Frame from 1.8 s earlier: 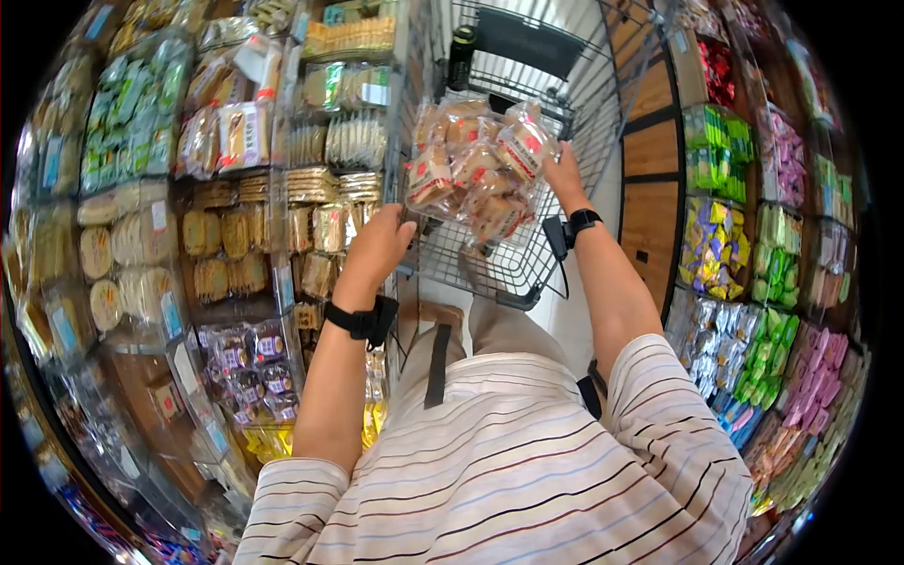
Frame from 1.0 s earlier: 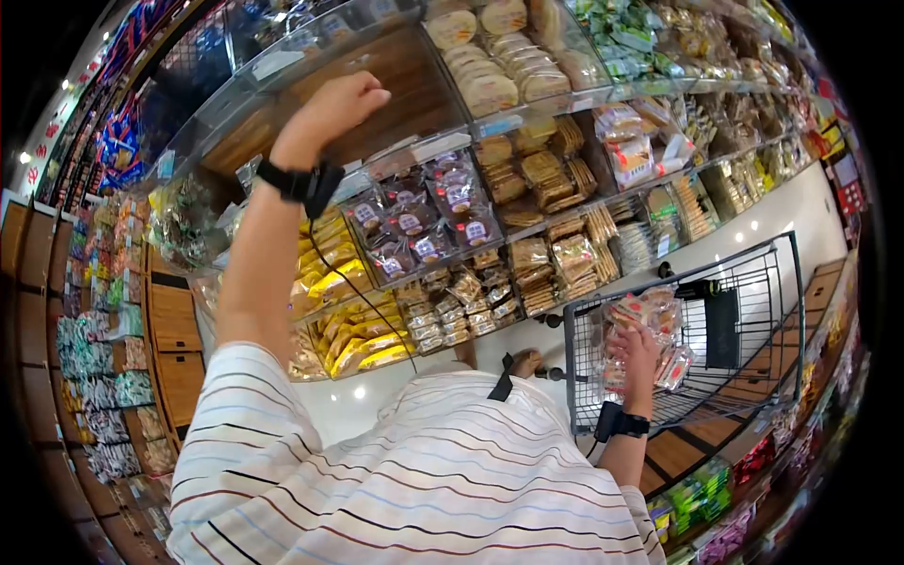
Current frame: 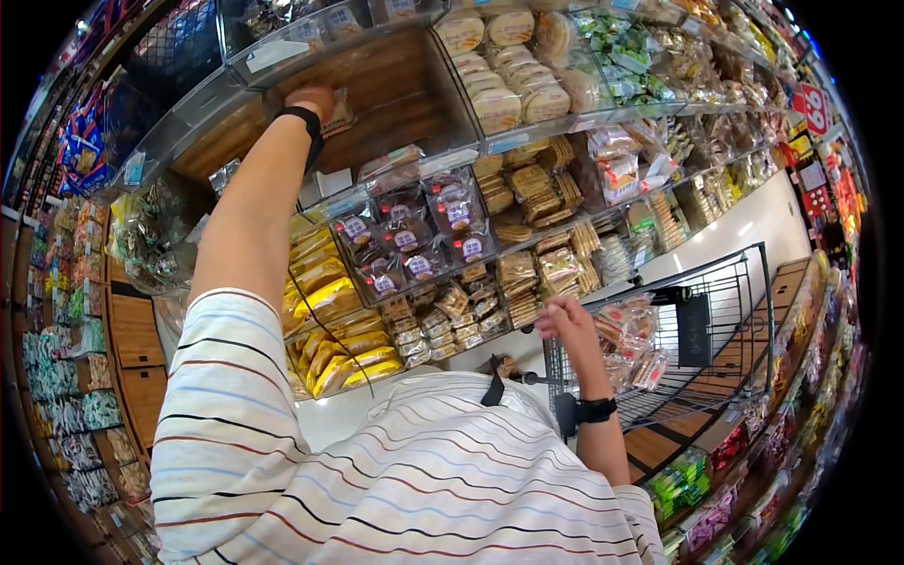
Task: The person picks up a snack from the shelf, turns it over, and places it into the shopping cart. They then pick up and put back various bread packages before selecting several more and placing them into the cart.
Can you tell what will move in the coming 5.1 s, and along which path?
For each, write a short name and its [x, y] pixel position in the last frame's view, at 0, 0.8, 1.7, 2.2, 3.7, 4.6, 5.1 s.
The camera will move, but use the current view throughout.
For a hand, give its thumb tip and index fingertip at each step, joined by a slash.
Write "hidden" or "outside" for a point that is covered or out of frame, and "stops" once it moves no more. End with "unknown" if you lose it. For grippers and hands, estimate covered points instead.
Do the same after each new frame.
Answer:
red bean toast packet with red logo: [336, 110] [347, 129] [321, 152] [304, 106] [515, 406] [576, 400] [576, 397]
red bean toast packet with red logo: [391, 167] [388, 165] [348, 138] [475, 131] [642, 358] hidden hidden
left hand: [322, 106]/[322, 98] [338, 126]/[333, 123] [340, 133]/[339, 125] [285, 109]/[274, 96] [518, 422]/[517, 402] [545, 402]/[548, 383] [541, 410]/[544, 394]
right hand: [553, 307]/[546, 302] [385, 149]/[401, 142] [351, 154]/[347, 130] [529, 166]/[552, 149] [651, 378]/[644, 373] [616, 416]/[597, 400] [613, 425]/[601, 400]

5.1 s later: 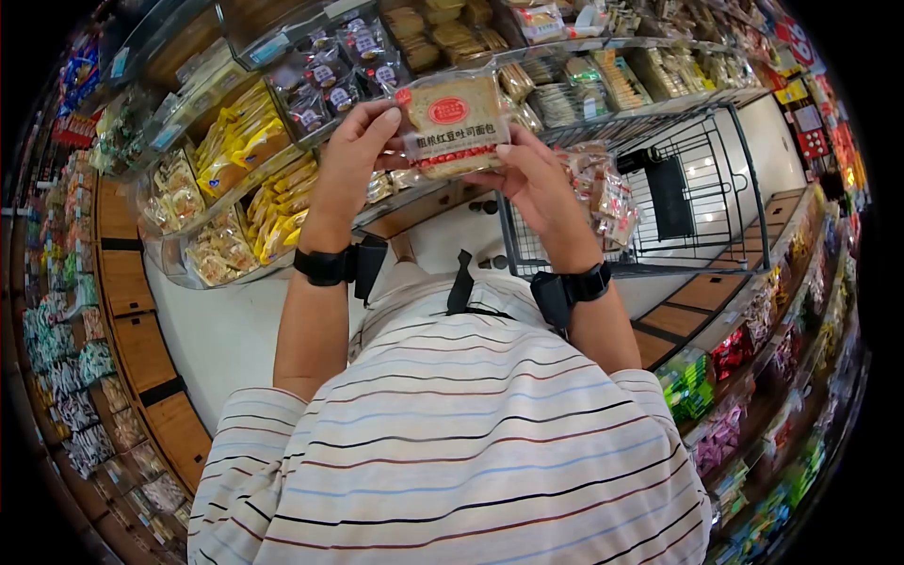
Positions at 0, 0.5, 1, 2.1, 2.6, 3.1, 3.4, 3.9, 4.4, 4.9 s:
red bean toast packet with red logo: [453, 123] [450, 128] [459, 117] [471, 98] [472, 96] [475, 95] [476, 102] [461, 142] [457, 157] [451, 159]
left hand: [393, 112]/[404, 108] [385, 104]/[396, 112] [402, 126]/[412, 137] [407, 135]/[411, 129] [417, 132]/[415, 130] [432, 137]/[425, 135] [446, 145]/[436, 140] [409, 111]/[403, 110] [418, 132]/[422, 108] [414, 126]/[413, 117]
right hand: [504, 144]/[485, 123] [504, 148]/[483, 131] [510, 141]/[491, 121] [520, 132]/[498, 114] [521, 133]/[503, 109] [520, 139]/[495, 110] [509, 146]/[485, 117] [505, 138]/[476, 140] [491, 148]/[464, 162] [485, 149]/[463, 167]

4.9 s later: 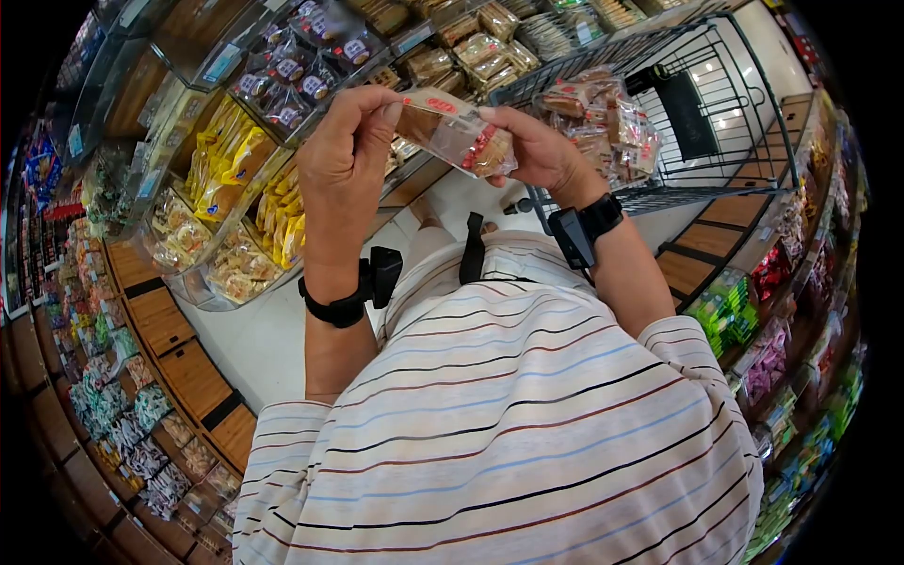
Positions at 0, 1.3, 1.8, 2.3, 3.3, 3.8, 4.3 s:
red bean toast packet with red logo: [451, 133] [401, 109] [407, 113] [390, 92] [383, 65] [399, 76] [396, 104]
left hand: [396, 111]/[392, 101] [352, 110]/[344, 111] [356, 109]/[347, 110] [347, 113]/[339, 111] [343, 127]/[325, 115] [311, 158]/[300, 143] [362, 164]/[345, 135]
right hand: [487, 110]/[467, 135] [471, 103]/[470, 93] [473, 103]/[474, 96] [462, 95]/[449, 54] [464, 87]/[455, 41] [486, 89]/[472, 48] [481, 83]/[464, 61]

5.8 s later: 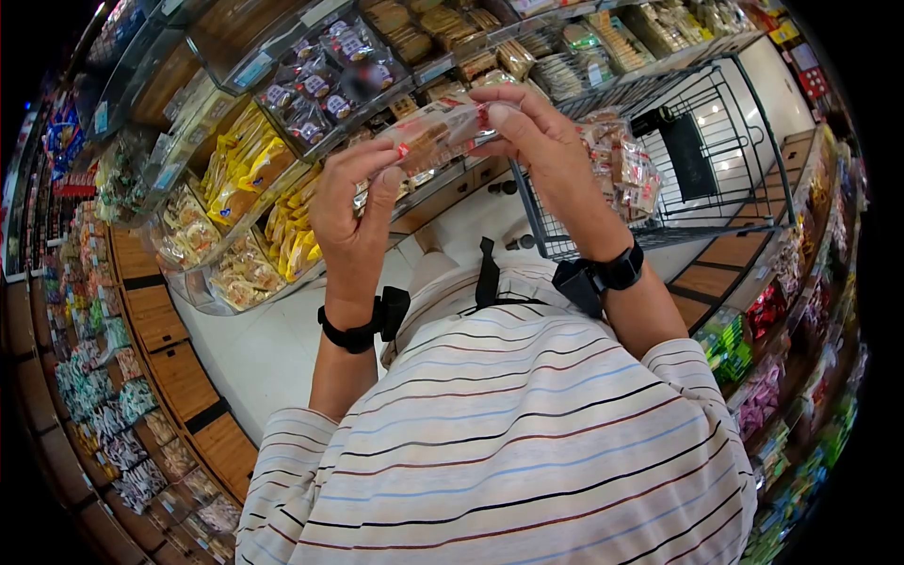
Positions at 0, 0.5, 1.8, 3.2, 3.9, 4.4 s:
red bean toast packet with red logo: [435, 134] [465, 150] [328, 126] [215, 50] [221, 44] [223, 42]
left hand: [396, 169]/[392, 155] [479, 228]/[467, 192] [271, 151]/[298, 107] [183, 77]/[208, 51] [191, 69]/[214, 47] [192, 66]/[217, 43]
right hand: [502, 108]/[474, 94] [497, 85]/[464, 94] [405, 92]/[407, 85] [258, 7]/[265, 10] stops

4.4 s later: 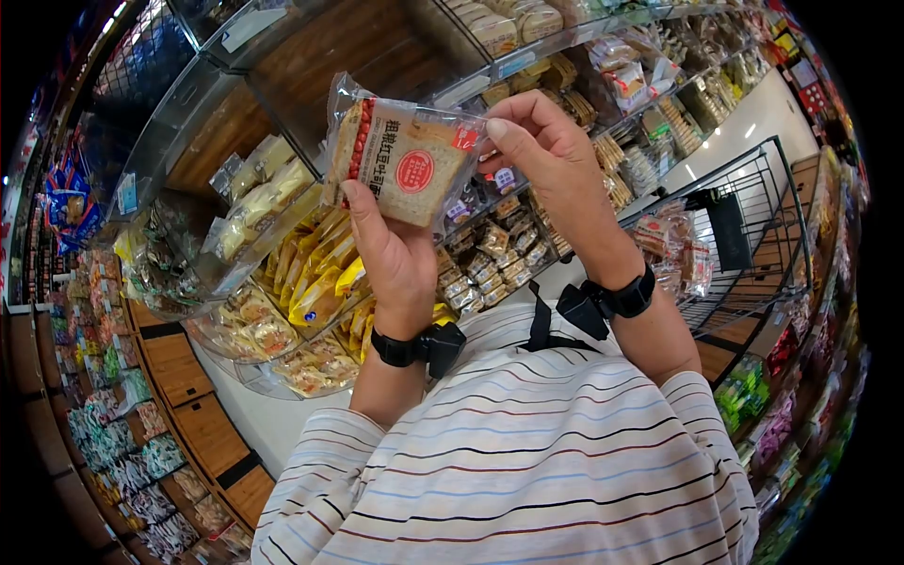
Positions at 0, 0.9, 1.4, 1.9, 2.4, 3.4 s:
right hand: [497, 127]/[488, 124] [489, 148]/[473, 119] [486, 149]/[469, 124] stops

